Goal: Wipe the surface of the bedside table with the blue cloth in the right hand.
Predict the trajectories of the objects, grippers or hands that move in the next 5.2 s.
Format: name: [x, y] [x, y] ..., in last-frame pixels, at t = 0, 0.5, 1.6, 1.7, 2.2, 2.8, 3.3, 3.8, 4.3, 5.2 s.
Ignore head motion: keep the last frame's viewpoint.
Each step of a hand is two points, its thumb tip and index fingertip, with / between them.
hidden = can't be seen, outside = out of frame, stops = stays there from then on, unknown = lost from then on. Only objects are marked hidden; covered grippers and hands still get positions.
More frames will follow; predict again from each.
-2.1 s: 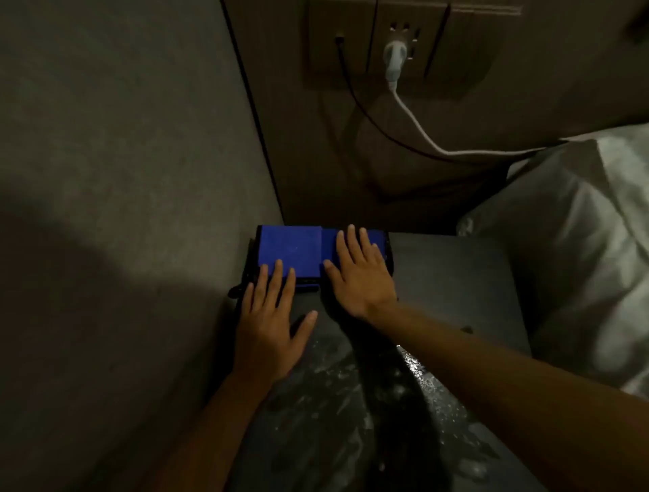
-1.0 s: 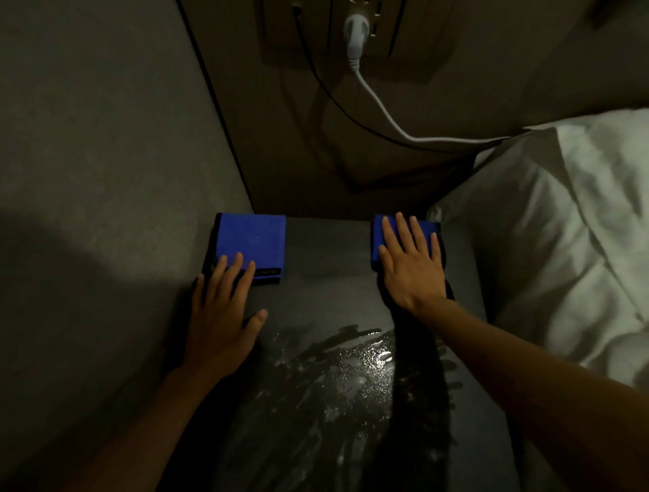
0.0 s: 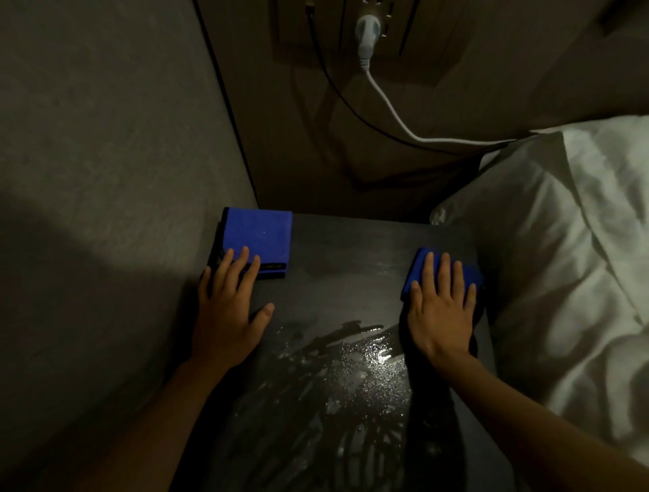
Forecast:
folded blue cloth with black trim: [443, 278] [411, 281] [314, 295] [307, 302] [277, 317] [259, 315] [329, 334] [388, 322] [451, 327] [457, 331]
left hand: [270, 303]/[256, 255] [270, 304]/[256, 255] [253, 280]/[256, 256] [252, 276]/[255, 258] [256, 252]/[253, 263] [256, 262]/[253, 261] [257, 295]/[254, 265] [258, 296]/[253, 267] [258, 300]/[252, 274] [255, 300]/[254, 270]
right hand: [415, 285]/[435, 254] [380, 284]/[399, 252] [281, 300]/[295, 262] [274, 306]/[289, 267] [231, 329]/[249, 289] [246, 368]/[223, 338] [324, 363]/[294, 337] [378, 348]/[354, 317] [436, 340]/[428, 303] [461, 320]/[447, 282]

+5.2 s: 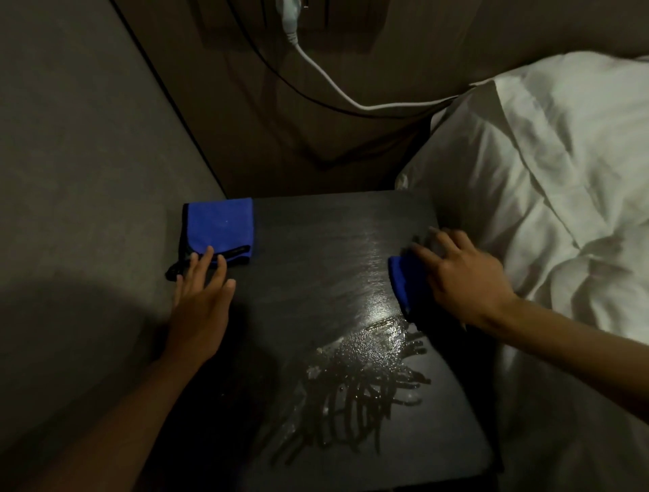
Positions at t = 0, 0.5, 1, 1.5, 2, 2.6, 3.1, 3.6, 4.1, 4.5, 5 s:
folded blue cloth with black trim: [421, 284] [428, 285] [410, 325] [401, 321] [399, 323] [332, 331] [286, 329] [245, 324] [215, 323] [225, 348] [213, 375]
left hand: [225, 286]/[221, 258] [226, 285]/[221, 260] [222, 294]/[221, 269] [221, 289]/[218, 258] [222, 288]/[219, 259] [215, 287]/[219, 258] [216, 283]/[220, 256] [213, 286]/[219, 255] [213, 286]/[219, 254] [213, 291]/[219, 255] [212, 284]/[219, 253]
right hand: [422, 273]/[407, 240] [401, 283]/[397, 251] [394, 304]/[411, 274] [423, 334]/[416, 283] [388, 342]/[382, 306] [297, 343]/[321, 301] [274, 348]/[290, 300] [208, 345]/[235, 303] [197, 372]/[191, 334] [171, 358]/[204, 303] [175, 417]/[175, 357]

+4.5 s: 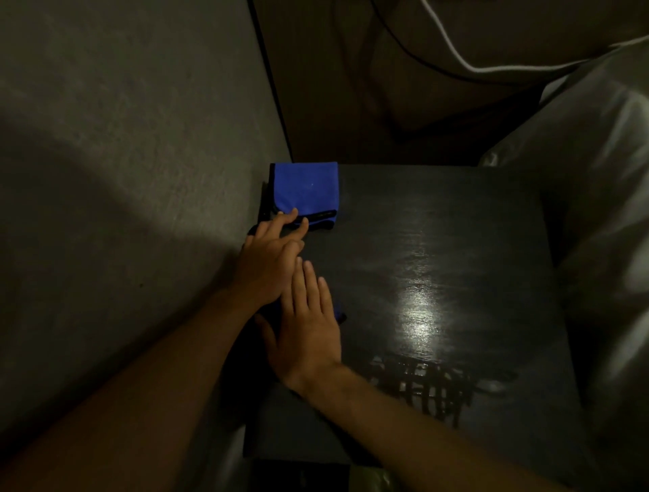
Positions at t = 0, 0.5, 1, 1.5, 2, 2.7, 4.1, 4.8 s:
folded blue cloth with black trim: [307, 309] [294, 334] [300, 353] [312, 362] [354, 375] [421, 381] [550, 391] [523, 419]
left hand: [297, 253]/[304, 219] [296, 246]/[304, 216] [298, 243]/[304, 216] [291, 248]/[303, 220] [319, 252]/[306, 231] [326, 263]/[307, 234] stops
right hand: [260, 311]/[288, 264] [262, 367]/[259, 311] [274, 375]/[263, 337] [257, 410]/[261, 349] [329, 453]/[305, 385] [411, 462]/[373, 391] [548, 432]/[506, 372] [506, 406]/[508, 368]

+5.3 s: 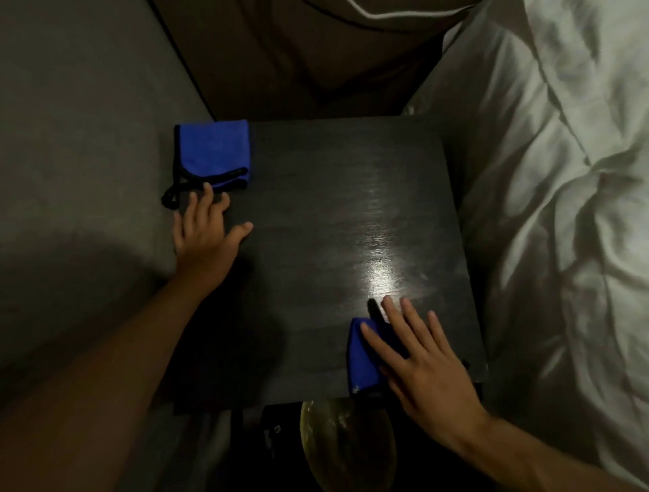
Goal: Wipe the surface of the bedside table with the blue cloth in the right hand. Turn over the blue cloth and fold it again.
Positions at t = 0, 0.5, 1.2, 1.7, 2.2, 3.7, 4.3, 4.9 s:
folded blue cloth with black trim: [385, 353] [387, 355] [339, 359] [258, 360] [210, 365] [219, 252] [308, 229] [359, 181]
left hand: [245, 223]/[221, 192] [245, 223]/[222, 191] [233, 219]/[223, 192] [229, 222]/[223, 193] [224, 220]/[222, 191] [210, 243]/[196, 246] [319, 261]/[305, 211] [277, 125]/[341, 151]
right hand: [387, 379]/[367, 320] [402, 384]/[361, 370] [344, 373]/[334, 330] [250, 377]/[249, 333] [194, 362]/[201, 320] [271, 278]/[252, 263] [374, 217]/[368, 210] [396, 103]/[382, 101]

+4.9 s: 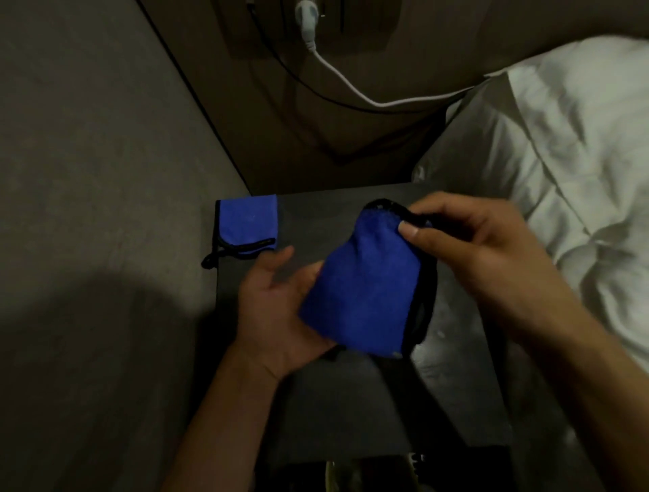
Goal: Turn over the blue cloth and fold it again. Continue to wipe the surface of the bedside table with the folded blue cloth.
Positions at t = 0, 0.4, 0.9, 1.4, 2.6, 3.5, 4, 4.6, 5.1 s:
folded blue cloth with black trim: [373, 284] [402, 217] [379, 248] [357, 276] [321, 236] [272, 219] [264, 220] [254, 222] [255, 225]
folded blue cloth with black trim: [247, 225] [247, 225] [247, 225] [247, 225] [250, 215] [218, 195] [281, 192] [312, 219] [314, 212]
left hand: [308, 245]/[358, 245] [372, 194]/[384, 173] [352, 215]/[356, 198] [340, 242]/[340, 242] [240, 192]/[238, 200] [182, 176]/[186, 182] [265, 179]/[258, 179] [266, 213]/[258, 184] [266, 218]/[253, 195]
right hand: [399, 231]/[388, 230] [452, 153]/[482, 137] [412, 190]/[375, 207] [361, 253]/[357, 246] [330, 216]/[334, 186] [243, 248]/[243, 203] [332, 177]/[306, 188] [323, 212]/[333, 194] [278, 214]/[296, 187]

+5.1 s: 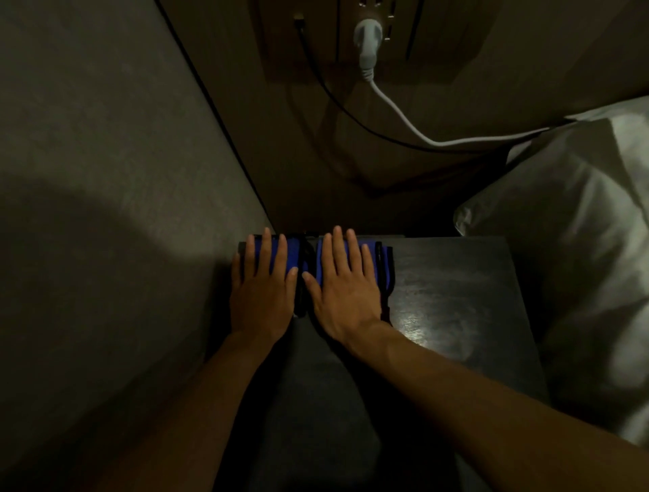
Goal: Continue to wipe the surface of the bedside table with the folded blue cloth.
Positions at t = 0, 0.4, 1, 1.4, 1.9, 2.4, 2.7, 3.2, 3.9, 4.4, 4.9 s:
folded blue cloth with black trim: [351, 269] [350, 267] [382, 266] [440, 263] [495, 269] [500, 302] [451, 318] [367, 332] [324, 359] [273, 364] [288, 400]
left hand: [292, 268]/[277, 238] [296, 269]/[284, 242] [295, 266]/[283, 241] [296, 269]/[284, 242] [295, 271]/[287, 240] [286, 301]/[271, 271] [277, 313]/[265, 282] [258, 309]/[264, 287] [259, 322]/[263, 289] [263, 293]/[249, 280] [262, 325]/[265, 287]
right hand: [307, 269]/[329, 233] [312, 268]/[324, 234] [347, 265]/[351, 230] [403, 260]/[405, 229] [460, 265]/[462, 233] [456, 291]/[467, 258] [404, 308]/[418, 270] [323, 332]/[331, 288] [290, 361]/[305, 314] [223, 403]/[228, 341] [262, 432]/[251, 387]

